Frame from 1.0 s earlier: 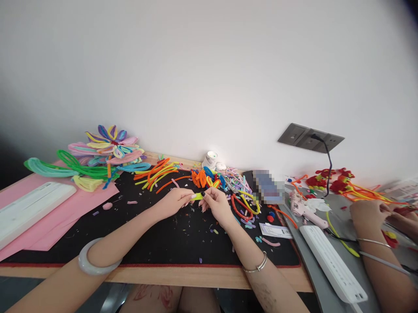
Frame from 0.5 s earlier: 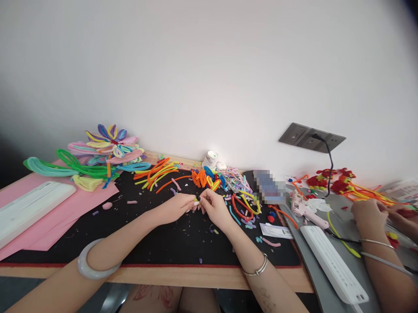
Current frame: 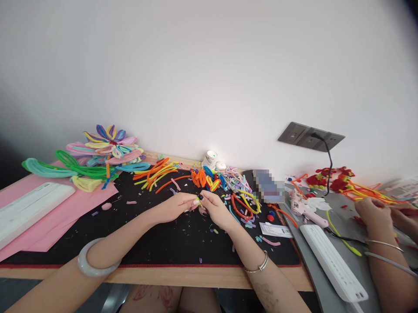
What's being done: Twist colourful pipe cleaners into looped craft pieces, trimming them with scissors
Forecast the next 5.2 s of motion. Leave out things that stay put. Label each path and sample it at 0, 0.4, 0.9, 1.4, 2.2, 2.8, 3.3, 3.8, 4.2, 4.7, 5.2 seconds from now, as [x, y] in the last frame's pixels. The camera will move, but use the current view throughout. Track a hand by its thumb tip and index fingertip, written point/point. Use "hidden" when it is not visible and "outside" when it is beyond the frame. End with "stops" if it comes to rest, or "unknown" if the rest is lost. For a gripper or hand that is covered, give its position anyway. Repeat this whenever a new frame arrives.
yellow looped pipe cleaner piece: [198, 202] [198, 200] [198, 202] [200, 200] [192, 207] [195, 203] [198, 199] [194, 205] [195, 192] [192, 188] [189, 186]
red and yellow handled scissors: [242, 197] [242, 197] [242, 197] [242, 197] [242, 197] [242, 197] [242, 197] [242, 197] [241, 197] [243, 189] [229, 190]
left hand: [198, 201]/[191, 210] [192, 201]/[192, 208] [198, 202]/[192, 212] [197, 201]/[194, 211] [199, 204]/[189, 212] [201, 201]/[199, 208] [198, 200]/[202, 200] [202, 201]/[202, 206] [197, 193]/[198, 196] [194, 187]/[195, 191] [192, 184]/[192, 189]
right hand: [200, 196]/[204, 206] [202, 192]/[204, 209] [202, 198]/[207, 207] [204, 193]/[206, 208] [202, 200]/[207, 211] [205, 196]/[207, 206] [206, 195]/[211, 205] [206, 195]/[209, 205] [242, 201]/[246, 198] [245, 198]/[249, 200] [227, 198]/[236, 201]

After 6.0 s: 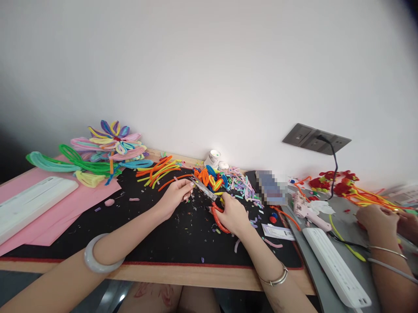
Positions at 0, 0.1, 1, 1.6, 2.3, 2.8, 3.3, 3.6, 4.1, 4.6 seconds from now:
right hand: [212, 207]/[221, 204] [211, 207]/[220, 205] [210, 208]/[220, 211] [211, 206]/[219, 202] [211, 207]/[218, 204] [211, 206]/[218, 198] [211, 206]/[216, 195] [213, 206]/[216, 198] [212, 205]/[218, 203] [210, 208]/[217, 203]

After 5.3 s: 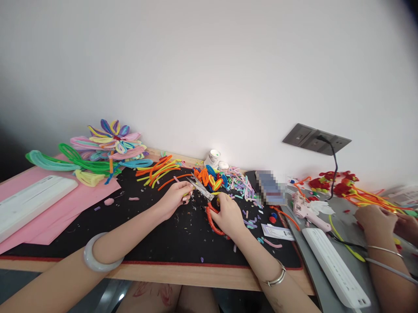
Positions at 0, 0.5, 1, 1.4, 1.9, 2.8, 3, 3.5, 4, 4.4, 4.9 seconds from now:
yellow looped pipe cleaner piece: [189, 191] [189, 191] [191, 189] [195, 190] [200, 201] [207, 198] [221, 186] [224, 185] stops
red and yellow handled scissors: [210, 197] [210, 198] [217, 195] [243, 195] stops
left hand: [197, 187]/[192, 191] [196, 187]/[191, 192] [197, 185]/[191, 191] [200, 187]/[196, 194] [206, 204]/[207, 205] [204, 198]/[205, 201] [200, 190]/[203, 184] [180, 172]/[183, 168] [164, 173]/[164, 167] [166, 169]/[167, 170] [162, 170]/[163, 166]
right hand: [211, 206]/[217, 204] [210, 207]/[217, 206] [215, 201]/[224, 204] [242, 194]/[246, 194] [212, 202]/[213, 210] [220, 198]/[218, 207] [231, 191]/[228, 197] [229, 193]/[230, 199] [229, 192]/[232, 202] stops

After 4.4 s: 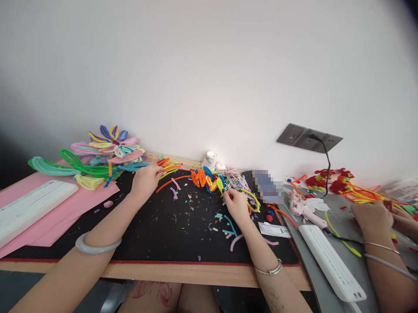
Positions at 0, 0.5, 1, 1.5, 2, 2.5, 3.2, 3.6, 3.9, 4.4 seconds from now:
orange pipe cleaner: [172, 181] [172, 181] [173, 176] [171, 174] [171, 176] [172, 177] [147, 162] [183, 174] [196, 201] [195, 200]
orange pipe cleaner: hidden hidden hidden hidden hidden hidden [143, 157] [177, 170] [197, 189] [198, 198]
left hand: [163, 171]/[164, 172] [160, 172]/[160, 169] [170, 179]/[173, 175] [168, 177]/[171, 174] [167, 177]/[170, 176] [165, 182]/[172, 173] [156, 159]/[155, 159] [186, 177]/[187, 181] [197, 199]/[195, 209] [201, 204]/[190, 212]
right hand: [226, 192]/[228, 202] [226, 192]/[228, 202] [226, 192]/[228, 202] [225, 193]/[227, 202] [225, 193]/[227, 202] [225, 192]/[227, 202] [226, 193]/[228, 202] [222, 193]/[220, 197] [209, 193]/[207, 193] [201, 194]/[201, 193]

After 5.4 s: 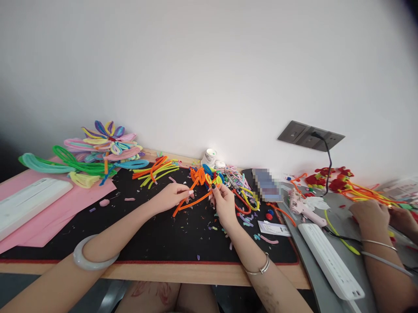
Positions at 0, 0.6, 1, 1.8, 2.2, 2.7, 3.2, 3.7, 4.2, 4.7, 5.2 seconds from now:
orange pipe cleaner: [193, 203] [187, 208] [184, 199] stops
orange pipe cleaner: [185, 199] [194, 200] [195, 192] stops
left hand: [195, 192]/[191, 200] [198, 201]/[198, 203] [195, 191]/[197, 188] [193, 187]/[194, 186] [193, 186]/[193, 185] [189, 184]/[190, 182] [190, 184]/[190, 182] [191, 185]/[191, 183] stops
right hand: [214, 186]/[213, 194] [205, 191]/[203, 193] [209, 189]/[207, 192] [206, 193]/[203, 192] [207, 193]/[205, 197] [207, 196]/[204, 203] [207, 193]/[203, 192] [206, 195]/[203, 192] [205, 192]/[204, 197] [207, 190]/[207, 196] [203, 195]/[201, 198]

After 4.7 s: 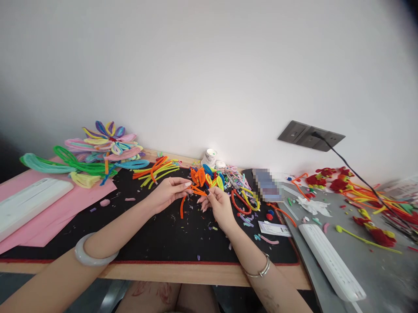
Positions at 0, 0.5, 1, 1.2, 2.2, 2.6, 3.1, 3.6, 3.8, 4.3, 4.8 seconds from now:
orange pipe cleaner: [185, 196] [185, 196] [184, 198] [184, 198] [185, 195] [186, 195] [192, 206] [207, 195] [215, 191] [223, 195] [222, 196]
orange pipe cleaner: [197, 190] [197, 191] [198, 192] [198, 192] [191, 179] [188, 182] [190, 185] [189, 181] [192, 183] [198, 191] [199, 194]
left hand: [191, 185]/[191, 183] [192, 187]/[192, 186] [195, 189]/[195, 190] [194, 190]/[192, 192] [188, 182]/[183, 192] [187, 193]/[183, 193] [199, 198]/[194, 199] [194, 185]/[191, 195] [195, 187]/[191, 197] [199, 196]/[198, 204] [198, 199]/[194, 207]
right hand: [207, 190]/[207, 196] [203, 195]/[201, 198] [206, 193]/[202, 202] [207, 192]/[203, 201] [206, 194]/[202, 201] [207, 193]/[202, 200] [204, 201]/[197, 192] [211, 194]/[207, 188] [208, 194]/[203, 192] [207, 193]/[208, 197] [206, 194]/[205, 198]

